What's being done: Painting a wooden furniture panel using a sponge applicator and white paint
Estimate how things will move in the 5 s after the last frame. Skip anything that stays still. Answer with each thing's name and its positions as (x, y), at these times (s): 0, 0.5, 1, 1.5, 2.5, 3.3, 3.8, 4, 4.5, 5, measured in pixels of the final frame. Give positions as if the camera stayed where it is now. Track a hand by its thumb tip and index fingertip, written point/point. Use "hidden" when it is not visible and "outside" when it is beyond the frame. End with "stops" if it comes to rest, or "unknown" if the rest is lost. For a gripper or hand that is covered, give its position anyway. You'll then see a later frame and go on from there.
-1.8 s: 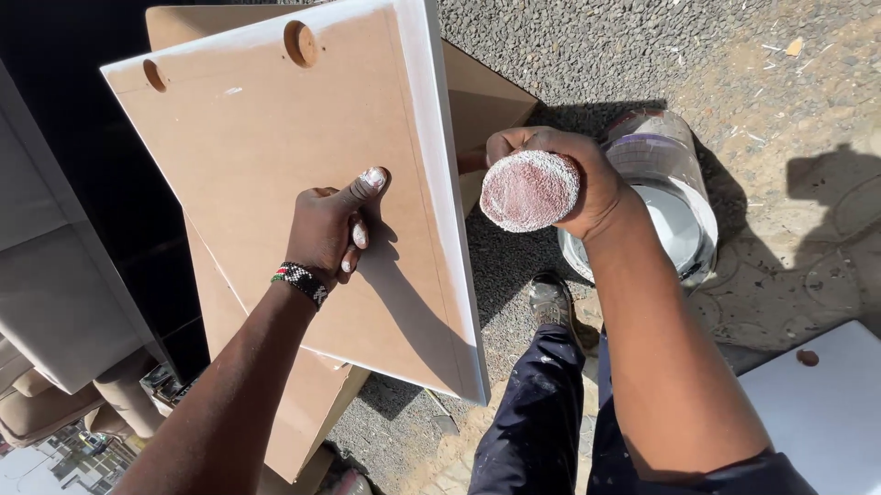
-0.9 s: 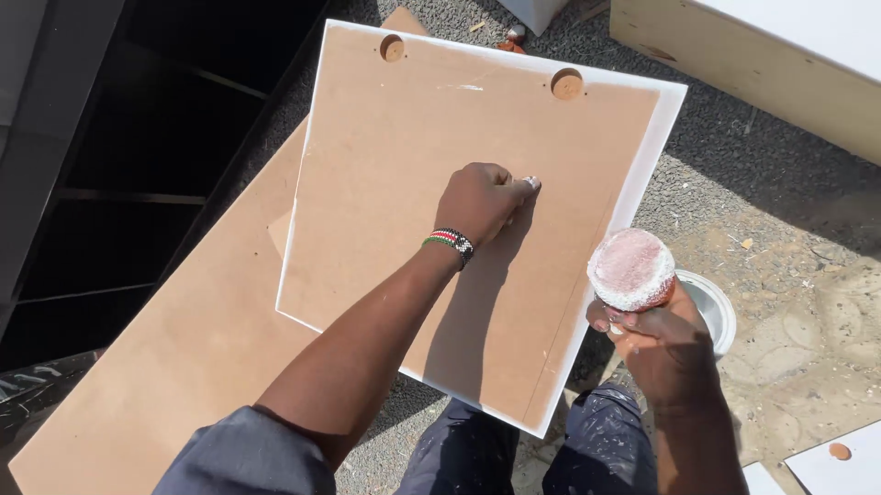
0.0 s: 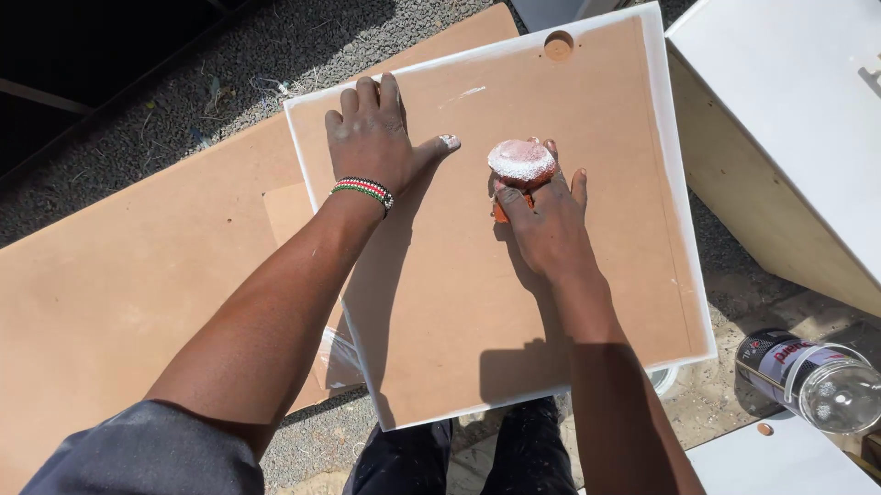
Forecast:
wooden cabinet door panel with hinge holes: (509, 220) (548, 211) (505, 215) (487, 239) (540, 376) (540, 376) (540, 376) (540, 376) (540, 376) (498, 280)
round orange sponge applicator: (522, 166) (448, 211) (410, 283) (424, 328) (619, 355) (621, 351) (614, 353) (618, 351) (689, 356) (650, 273)
left hand: (455, 155)/(385, 77) (471, 341)/(385, 306) (545, 423)/(484, 363) (563, 458)/(525, 410) (609, 433)/(599, 433) (590, 400)/(584, 395) (597, 397)/(592, 404) (596, 397)/(592, 390) (639, 449)/(632, 459) (566, 277)/(459, 215)
right hand: (502, 189)/(500, 178) (444, 243)/(441, 231) (423, 317)/(409, 290) (434, 369)/(425, 335) (617, 358)/(623, 342) (631, 342)/(622, 340) (620, 343)/(614, 347) (624, 339)/(617, 347) (706, 353)/(678, 345) (656, 283)/(652, 271)

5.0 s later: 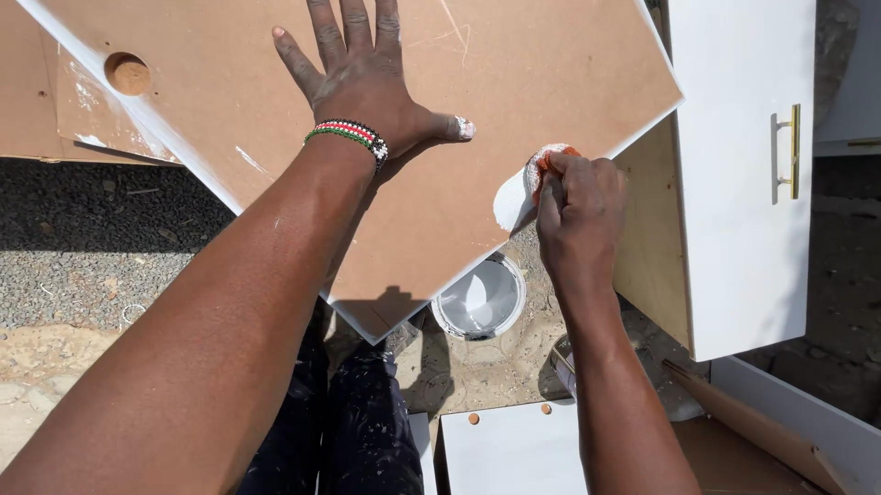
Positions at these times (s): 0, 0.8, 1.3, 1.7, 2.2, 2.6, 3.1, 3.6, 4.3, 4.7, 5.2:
wooden cabinet door panel with hinge holes: (385, 103) (361, 49) (358, 62) (344, 55) (343, 47) (346, 57) (347, 36) (335, 44) (353, 52) (367, 35) (368, 64)
round orange sponge applicator: (549, 169) (449, 260) (431, 271) (611, 102) (661, 49) (642, 56) (621, 49) (543, 78) outside outside (479, 215)
left hand: (463, 139)/outside (470, 128)/outside (471, 126)/outside (466, 123)/outside (464, 113)/outside (451, 77)/outside (451, 66)/outside (438, 62)/outside (449, 42)/outside (451, 27)/outside (454, 48)/outside
right hand: (550, 183)/(553, 166) (464, 271)/(456, 254) (455, 271)/(456, 252) (605, 119)/(601, 110) (653, 61)/(646, 59) (635, 71)/(628, 61) (617, 68)/(609, 50) (560, 95)/(546, 71) outside outside (496, 207)/(486, 200)

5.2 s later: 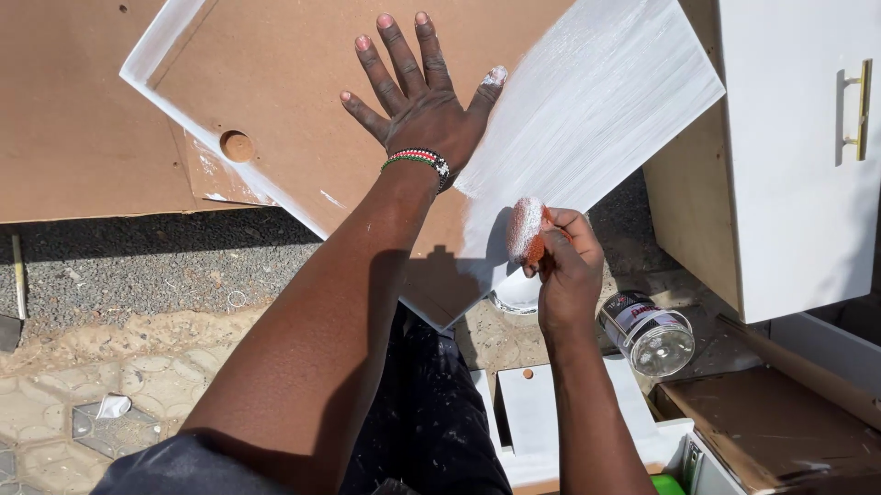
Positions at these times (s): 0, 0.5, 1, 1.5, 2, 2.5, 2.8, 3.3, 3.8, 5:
wooden cabinet door panel with hinge holes: (420, 103) (432, 131) (410, 89) (408, 101) (429, 118) (414, 95) (392, 115) (399, 133) (411, 214) (411, 214)
round orange sponge applicator: (527, 231) (483, 296) (451, 257) (527, 290) (491, 281) (491, 252) (520, 235) (522, 280) (513, 259) (514, 268)
left hand: (496, 82)/(416, 19) (429, 198)/(378, 130) (402, 212)/(354, 137) (460, 297)/(453, 277) (347, 216)/(354, 217) (355, 232)/(353, 216) (354, 253)/(353, 234) (407, 276)/(416, 271) (463, 281)/(464, 289) (476, 275)/(476, 266)
right hand: (542, 225)/(533, 217) (507, 301)/(491, 296) (481, 263)/(469, 245) (546, 289)/(537, 274) (499, 244)/(497, 231) (508, 210)/(508, 217) (530, 185)/(538, 210) (538, 258)/(527, 264) (515, 257)/(520, 249) (522, 256)/(513, 259)

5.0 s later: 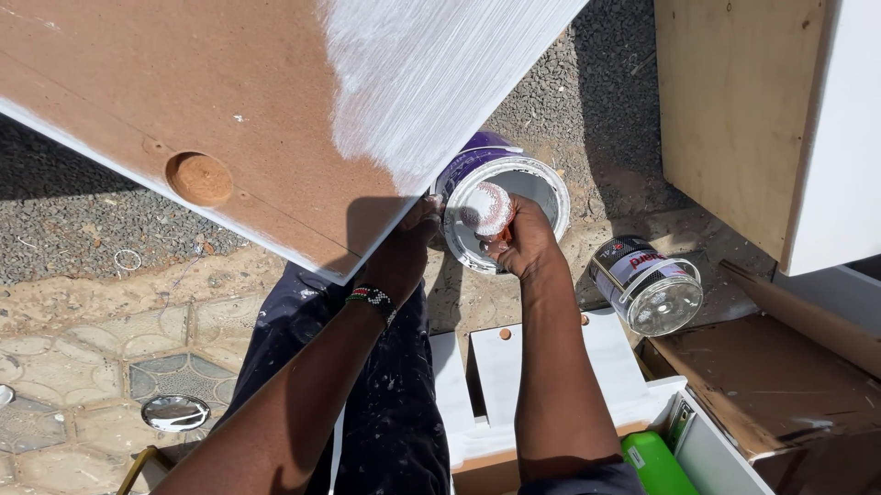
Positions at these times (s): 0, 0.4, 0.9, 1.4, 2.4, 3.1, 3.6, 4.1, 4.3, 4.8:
wooden cabinet door panel with hinge holes: (282, 89) (282, 89) (282, 89) (282, 89) outside outside outside outside outside outside
round orange sponge applicator: (490, 210) (498, 192) (491, 191) (484, 205) outside hidden hidden hidden outside outside
left hand: (435, 221)/(436, 209) (426, 228)/(424, 220) (425, 230)/(424, 223) (433, 225)/(433, 211) outside unknown
right hand: (502, 192)/(489, 197) (496, 192)/(497, 195) (497, 192)/(498, 185) (499, 194)/(491, 198) outside unknown

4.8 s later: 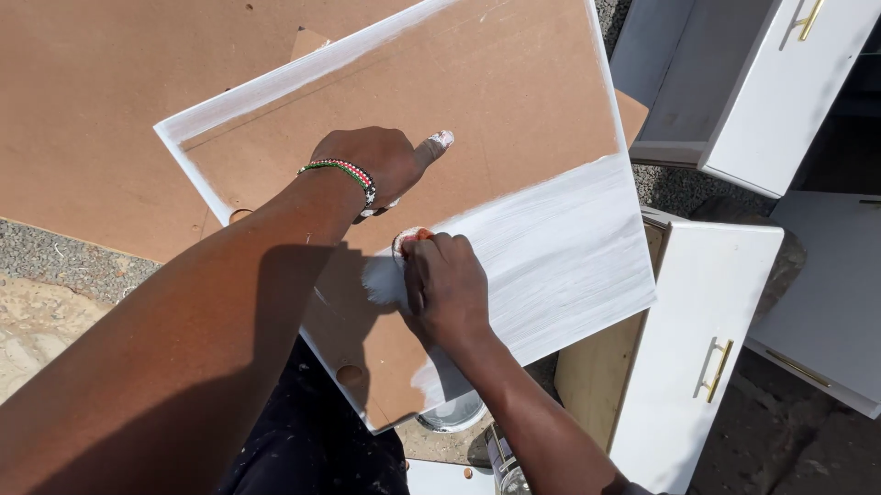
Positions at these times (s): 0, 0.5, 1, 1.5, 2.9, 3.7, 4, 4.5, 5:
wooden cabinet door panel with hinge holes: (420, 199) (416, 199) (421, 196) (425, 200) (441, 221) (429, 202) (389, 239) stops
round orange sponge applicator: (412, 245) (407, 233) (400, 222) (368, 240) (357, 192) (493, 317) (484, 437) (450, 377) (437, 374)
left hand: (445, 140)/(385, 209) (436, 130)/(384, 204) (427, 124)/(386, 195) (427, 117)/(387, 184) (390, 56)/(369, 147) (393, 62)/(353, 130) (472, 420)/(432, 439) (431, 424)/(421, 408) (420, 396)/(415, 375)
right hand: (429, 266)/(431, 248) (435, 248)/(437, 230) (425, 243)/(424, 225) (398, 255)/(398, 228) (397, 204)/(395, 183) (504, 319)/(482, 301) (506, 436)/(494, 413) (449, 378)/(453, 374) (443, 378)/(442, 371)

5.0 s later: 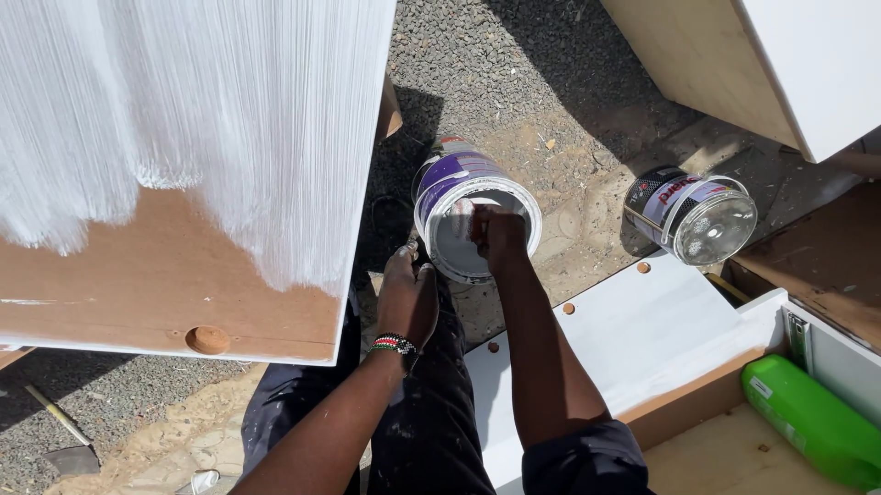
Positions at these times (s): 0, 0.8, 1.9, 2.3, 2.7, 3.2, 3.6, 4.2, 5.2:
wooden cabinet door panel with hinge holes: (179, 165) (179, 165) (190, 36) (216, 18) (223, 39) (212, 40) (208, 34) (194, 34) (221, 57)
round orange sponge applicator: (475, 217) (576, 201) outside outside outside outside outside outside outside
left hand: (428, 263)/(413, 245) (404, 306)/(414, 295) outside outside outside outside outside outside outside
right hand: (484, 215)/(478, 209) (591, 175)/(545, 172) outside outside outside outside outside outside outside

